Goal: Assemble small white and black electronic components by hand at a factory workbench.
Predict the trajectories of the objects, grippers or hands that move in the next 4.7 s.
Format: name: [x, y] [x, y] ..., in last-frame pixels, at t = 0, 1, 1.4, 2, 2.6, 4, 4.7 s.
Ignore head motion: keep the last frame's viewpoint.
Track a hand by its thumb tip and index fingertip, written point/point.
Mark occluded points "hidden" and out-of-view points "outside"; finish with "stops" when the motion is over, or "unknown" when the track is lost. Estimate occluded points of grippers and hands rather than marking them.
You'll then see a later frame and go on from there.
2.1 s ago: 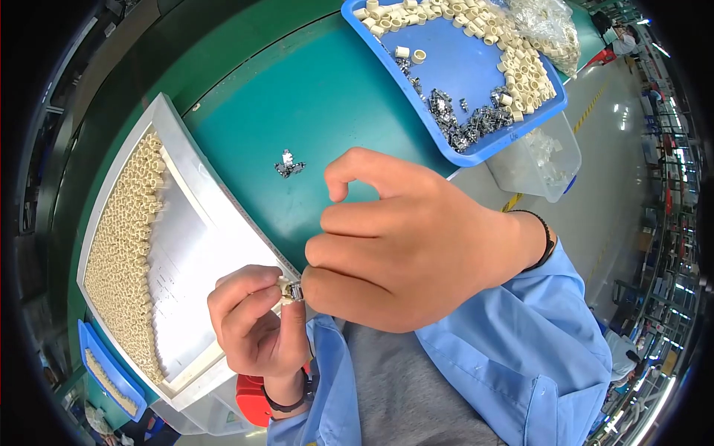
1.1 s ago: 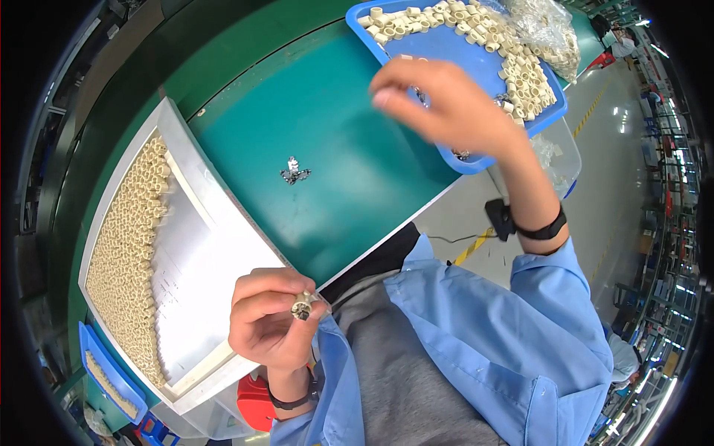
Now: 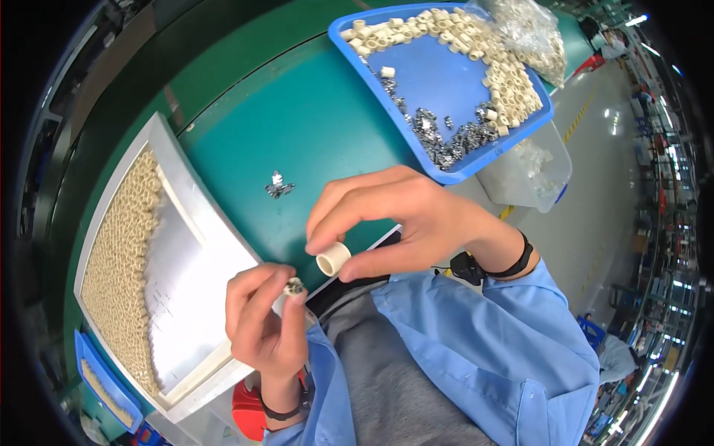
cream socket core: [292, 290] [286, 298] [295, 310] [298, 328] hidden [299, 243] hidden
small metal contact clip: [295, 287] [288, 293] [298, 305] [302, 323] hidden hidden hidden
cream plastic sleeve: [332, 259] [267, 308] [286, 316] [279, 341] [317, 265] [285, 260] [311, 74]
left hand: [295, 291]/[279, 272] [301, 298]/[273, 288] [299, 308]/[278, 305] [306, 326]/[287, 320] [322, 272]/[288, 251] [299, 269]/[267, 235] [207, 336]/[199, 329]
right hand: [345, 265]/[319, 252] [316, 290]/[286, 280] [326, 303]/[297, 287] [325, 320]/[308, 317] [323, 271]/[306, 257] [320, 231]/[303, 220] [323, 82]/[322, 67]

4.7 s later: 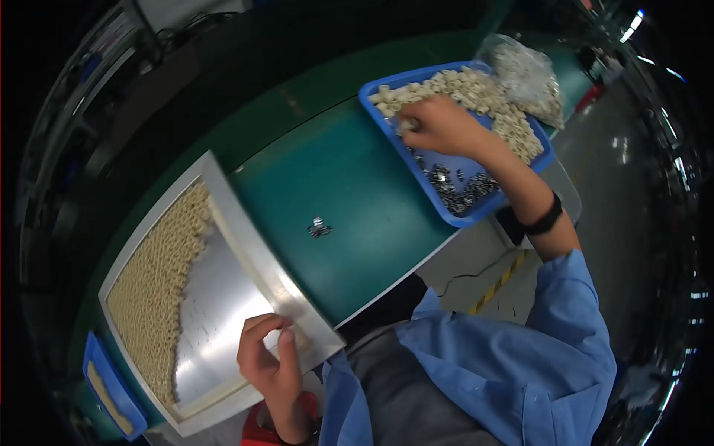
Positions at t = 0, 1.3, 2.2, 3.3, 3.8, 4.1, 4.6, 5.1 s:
aluminium tray of cream parts: [206, 295] [212, 288] [197, 295] [177, 301] [176, 293] [218, 261] [224, 279] [212, 272]
left hand: [291, 329]/[285, 320] [161, 400]/[169, 400] [166, 411]/[176, 409] [180, 410]/[186, 411] [185, 406]/[193, 411] [181, 402]/[190, 395] [153, 390]/[166, 391] [149, 394]/[146, 392]
right hand: [409, 133]/[406, 122] [297, 264]/[296, 239] [271, 236]/[267, 210] [198, 240]/[199, 218] [209, 235]/[203, 207] [286, 216]/[278, 174] [320, 269]/[326, 221] [387, 201]/[384, 177]

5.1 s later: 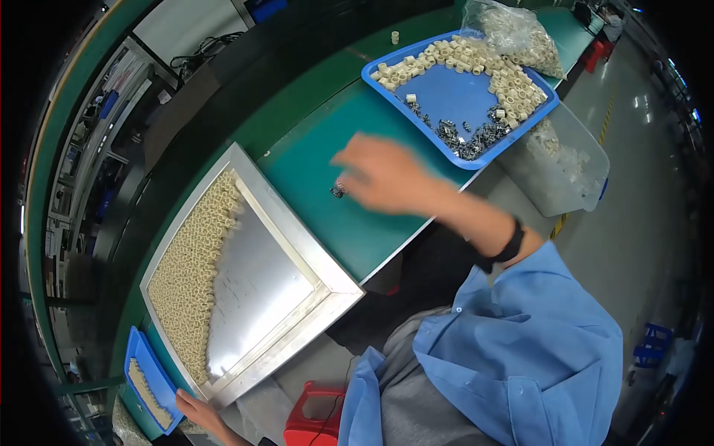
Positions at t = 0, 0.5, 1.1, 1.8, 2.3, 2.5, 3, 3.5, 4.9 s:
cream plastic sleeve: [411, 98] [401, 103] [364, 168] hidden hidden hidden [379, 158] stops
cream socket core: hidden hidden hidden hidden hidden [228, 230] [225, 228] [332, 248] [331, 257]
small metal contact clip: hidden hidden hidden hidden [344, 194] [342, 194] [344, 199] [341, 221] [333, 226]
left hand: [181, 389]/[181, 390] [272, 313]/[263, 300] [342, 210]/[331, 186] [353, 234]/[340, 213] [219, 247]/[210, 235] [230, 236]/[224, 229] [231, 239]/[229, 235] [337, 254]/[324, 242] [345, 262]/[322, 244]
right hand: [347, 179]/[342, 157] [402, 105]/[394, 100] [377, 175]/[375, 163] [373, 225]/[361, 214] [380, 188]/[376, 174] [355, 201]/[350, 190] [352, 201]/[352, 198] [352, 224]/[332, 212] [341, 234]/[334, 223]

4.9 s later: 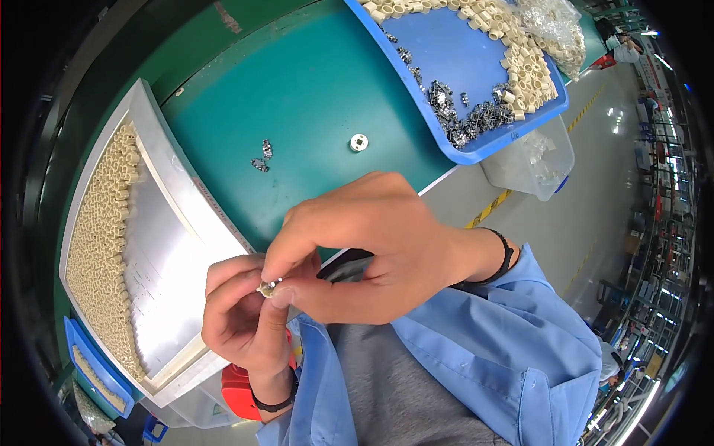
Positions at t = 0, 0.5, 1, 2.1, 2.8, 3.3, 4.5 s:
cream plastic sleeve: [358, 143] [358, 143] [358, 143] [347, 205] [301, 270] [319, 314] [282, 339]
cream socket core: [267, 289] [271, 282] [277, 304] [296, 262] [294, 275] [358, 265] [315, 301]
small metal contact clip: [274, 283] [280, 296] [284, 305] [303, 259] [297, 273] hidden [313, 306]
left hand: [286, 291]/[253, 272] [285, 289]/[256, 265] [284, 322]/[257, 284] [297, 272]/[289, 246] [289, 285]/[281, 262] [342, 272]/[350, 249] [317, 315]/[315, 287]
right hand: [287, 290]/[276, 277] [283, 282]/[284, 269] [302, 290]/[288, 285] [344, 215]/[331, 195] [330, 266]/[303, 253] [375, 279]/[358, 284] [353, 300]/[328, 310]

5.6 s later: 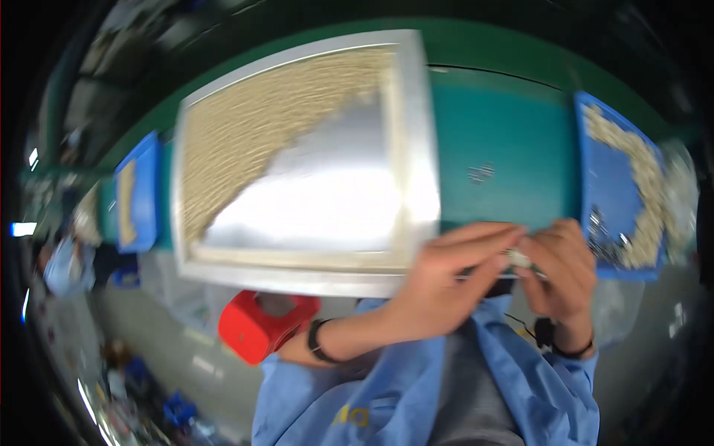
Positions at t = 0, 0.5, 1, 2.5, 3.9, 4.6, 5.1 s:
cream plastic sleeve: [520, 259] [523, 235] [546, 196] hidden hidden hidden hidden
cream socket core: [510, 258] [523, 225] [532, 195] hidden hidden hidden hidden
small metal contact clip: [475, 175] [475, 175] [475, 175] [475, 175] [453, 234] [465, 243] [474, 216]
left hand: [495, 260]/[517, 232] [498, 247]/[511, 227] [525, 204]/[530, 189] [569, 60]/[570, 49] [470, 248]/[478, 206] [412, 212]/[414, 193] [321, 117]/[318, 105]
right hand: [516, 263]/[523, 239] [521, 245]/[527, 218] [565, 220]/[572, 181] [595, 238]/[600, 237] [478, 254]/[474, 222] [483, 248]/[481, 237] [493, 219]/[495, 209]

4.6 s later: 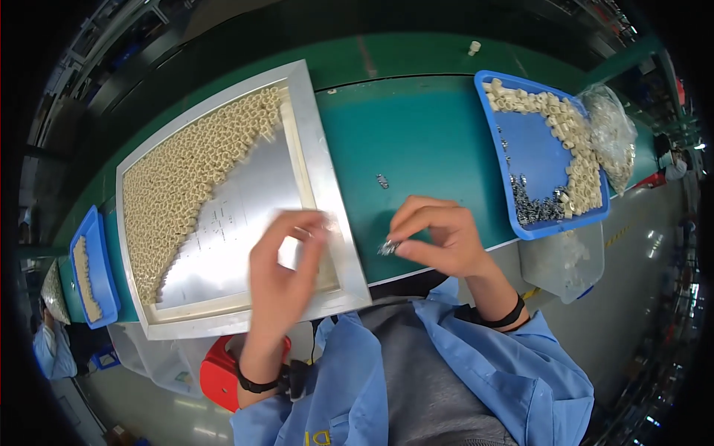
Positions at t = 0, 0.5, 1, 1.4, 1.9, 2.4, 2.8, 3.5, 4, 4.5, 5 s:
small metal contact clip: [388, 248] [396, 217] [395, 218] [383, 244] [358, 299] [354, 308] [339, 290] [319, 266] [326, 264] [332, 269] [377, 257]
cream socket core: hidden [223, 170] [229, 163] [315, 253] [352, 302] [351, 307] [343, 304] [335, 263] [343, 262] [346, 266] [381, 256]
cream plastic sleeve: hidden hidden hidden hidden hidden hidden hidden hidden hidden [507, 108] [449, 222]
left hand: [320, 234]/[316, 216] [228, 166]/[224, 155] [234, 182]/[230, 175] [310, 259]/[305, 244] [359, 296]/[342, 280] [360, 301]/[346, 291] [349, 298]/[340, 283] [334, 267]/[340, 242] [346, 264]/[344, 250] [347, 273]/[343, 253] [376, 262]/[377, 241]
right hand: [400, 248]/[393, 239] [409, 217]/[407, 207] [409, 218]/[407, 208] [407, 242]/[403, 229] [382, 298]/[378, 284] [372, 307]/[367, 295] [370, 303]/[356, 284] [524, 180]/[522, 171] [521, 134]/[517, 126] [508, 115]/[508, 107] [463, 225]/[448, 202]

